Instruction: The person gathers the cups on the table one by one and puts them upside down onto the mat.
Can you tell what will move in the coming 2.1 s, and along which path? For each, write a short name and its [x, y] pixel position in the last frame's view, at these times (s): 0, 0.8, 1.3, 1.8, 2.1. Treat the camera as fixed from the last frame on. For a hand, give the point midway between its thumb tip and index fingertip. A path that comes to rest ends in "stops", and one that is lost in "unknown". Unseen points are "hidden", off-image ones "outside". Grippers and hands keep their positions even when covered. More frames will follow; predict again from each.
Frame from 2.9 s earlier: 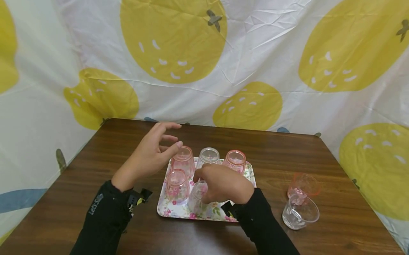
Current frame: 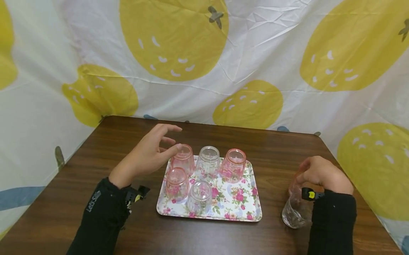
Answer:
pink plastic cup: [300, 184] [294, 157] [279, 149] [256, 145] [242, 146]
left hand: [180, 138] [180, 139] [182, 139] [184, 138] [189, 142]
right hand: [288, 172] [284, 150] [279, 143] [261, 141] [248, 141]

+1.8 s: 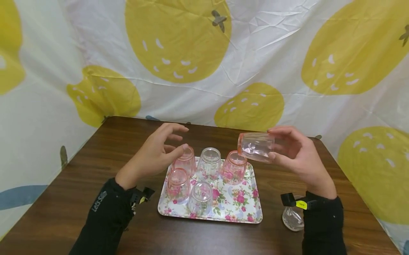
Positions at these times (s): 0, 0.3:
pink plastic cup: [257, 147] [243, 148]
right hand: [262, 143] [250, 143]

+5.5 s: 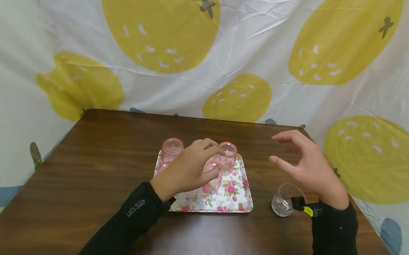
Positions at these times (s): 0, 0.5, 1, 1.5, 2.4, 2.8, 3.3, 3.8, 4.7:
clear plastic cup: [288, 200] [288, 200] [286, 200] [284, 185] [270, 176] [263, 178] [262, 167] [256, 175] [251, 183]
left hand: [218, 159] [216, 157] [214, 154] [212, 153] [238, 168] [239, 170] [240, 164] [245, 171] [246, 182]
right hand: [263, 147] [268, 176] [271, 190] [273, 178] [271, 166] [264, 168] [279, 146] stops

